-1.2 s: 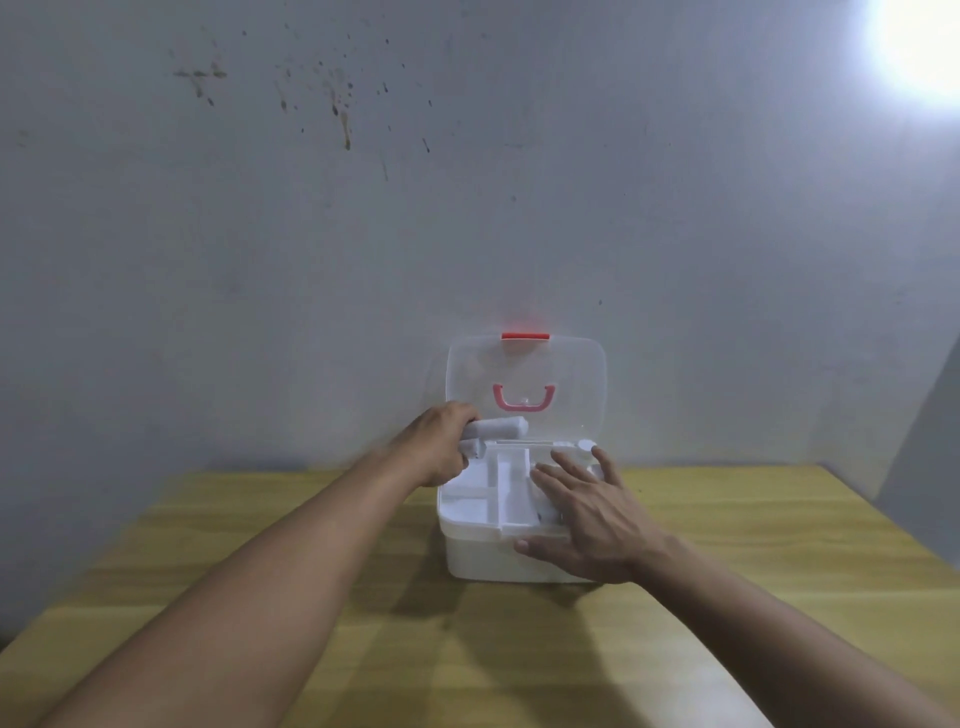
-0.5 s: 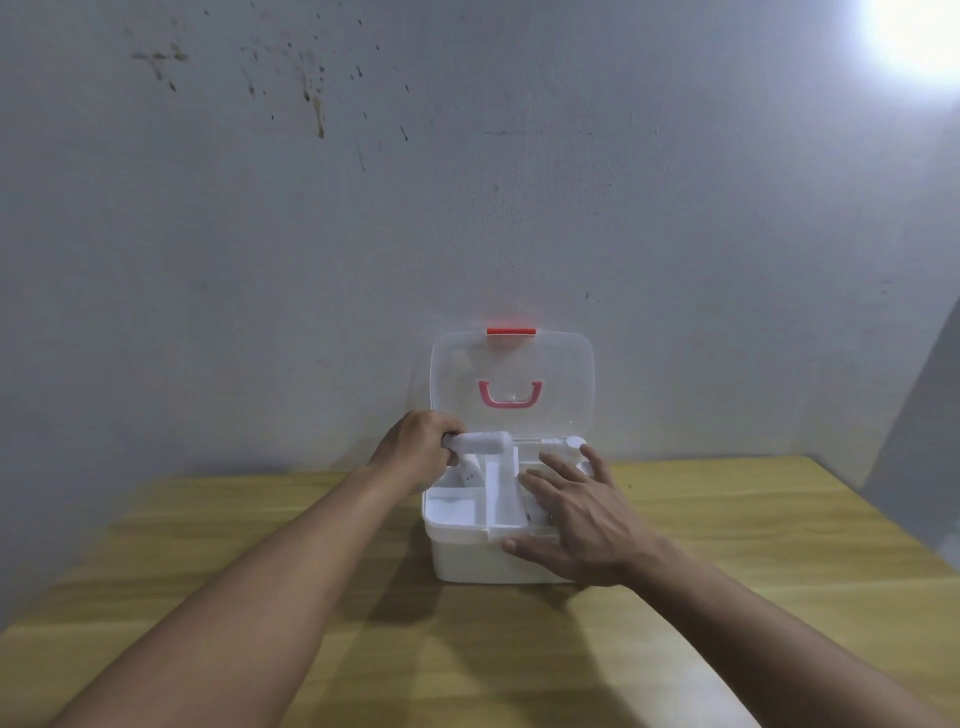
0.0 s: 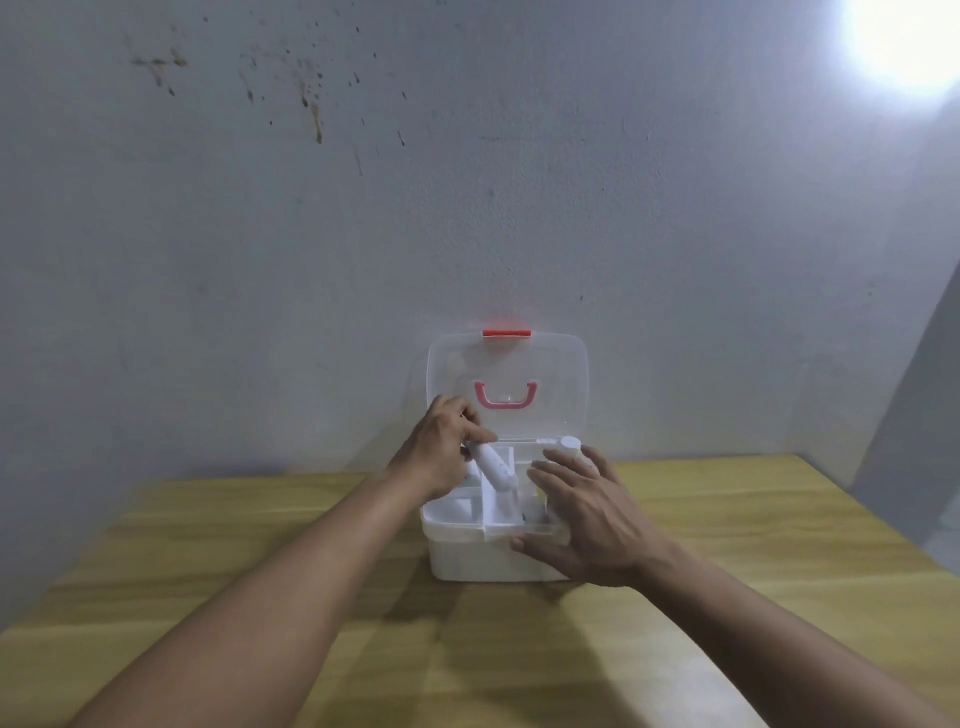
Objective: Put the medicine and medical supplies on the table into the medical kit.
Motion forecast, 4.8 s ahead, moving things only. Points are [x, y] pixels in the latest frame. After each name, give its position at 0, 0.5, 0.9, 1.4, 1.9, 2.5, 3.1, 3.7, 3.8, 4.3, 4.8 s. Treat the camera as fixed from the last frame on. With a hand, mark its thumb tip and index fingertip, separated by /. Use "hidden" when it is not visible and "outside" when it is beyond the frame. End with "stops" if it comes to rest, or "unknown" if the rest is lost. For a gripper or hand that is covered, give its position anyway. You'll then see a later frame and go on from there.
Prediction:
white gauze bandage roll: [492, 465] [499, 492] stops
red and white medical tape roll: hidden hidden [291, 634] [289, 635] [353, 556] [467, 509] stops
left hand: [461, 455]/[490, 434] [466, 463]/[498, 460] [395, 481]/[412, 467] [278, 685]/[311, 609] [365, 563]/[361, 550] [464, 506]/[448, 507] [446, 500]/[459, 509] [469, 490]/[459, 500] [469, 489]/[448, 500] [474, 492]/[450, 448] [469, 375]/[442, 345]
right hand: [510, 538]/[527, 466] [520, 542]/[533, 476] [525, 547]/[537, 473] [521, 554]/[538, 485] [522, 552]/[537, 485] [523, 554]/[538, 489] [521, 549]/[537, 490] [520, 547]/[539, 493] [521, 548]/[539, 494] [522, 547]/[537, 488] [540, 540]/[558, 459]

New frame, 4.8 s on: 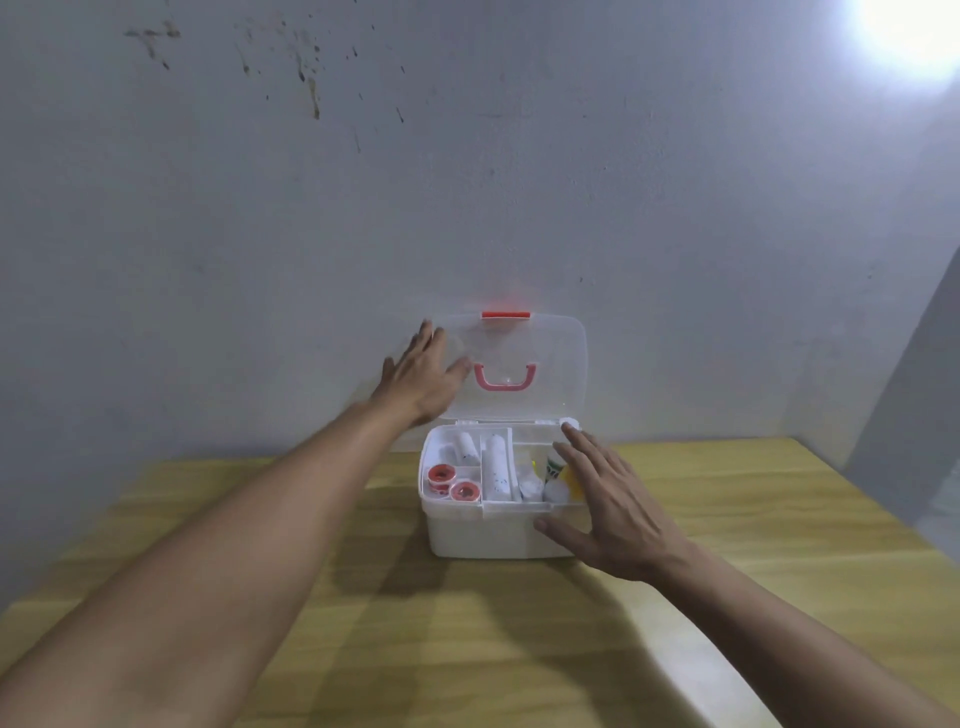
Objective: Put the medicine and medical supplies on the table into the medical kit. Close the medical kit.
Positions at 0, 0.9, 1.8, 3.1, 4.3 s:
white medical kit with clear lid and red latch: [504, 480] [510, 476] [509, 485] [513, 483] [506, 447]
left hand: [468, 355]/[440, 326] [454, 357]/[458, 334] [467, 493]/[461, 453] [500, 522]/[465, 446] [478, 464]/[462, 397]
right hand: [537, 516]/[556, 439] [571, 473]/[605, 409] [558, 493]/[560, 449] [533, 516]/[539, 445] [554, 460]/[540, 394]

